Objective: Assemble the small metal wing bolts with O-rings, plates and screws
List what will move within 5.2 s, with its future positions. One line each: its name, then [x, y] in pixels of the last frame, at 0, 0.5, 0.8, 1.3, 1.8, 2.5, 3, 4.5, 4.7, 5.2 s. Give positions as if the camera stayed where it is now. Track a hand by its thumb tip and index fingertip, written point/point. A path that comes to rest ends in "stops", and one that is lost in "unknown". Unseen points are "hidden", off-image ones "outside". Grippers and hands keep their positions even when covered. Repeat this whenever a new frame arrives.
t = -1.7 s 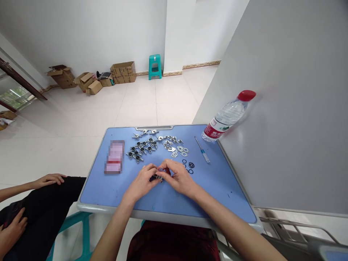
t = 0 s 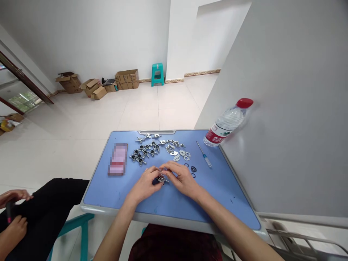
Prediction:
right hand: [164, 170]/[159, 172] [163, 173]/[158, 176] [163, 172]/[159, 175] [161, 175]/[156, 179] [158, 172]/[157, 178] [168, 166]/[166, 169] [167, 169]/[164, 172] [167, 170]/[161, 172] [166, 169]/[161, 171] [167, 172]/[158, 166]

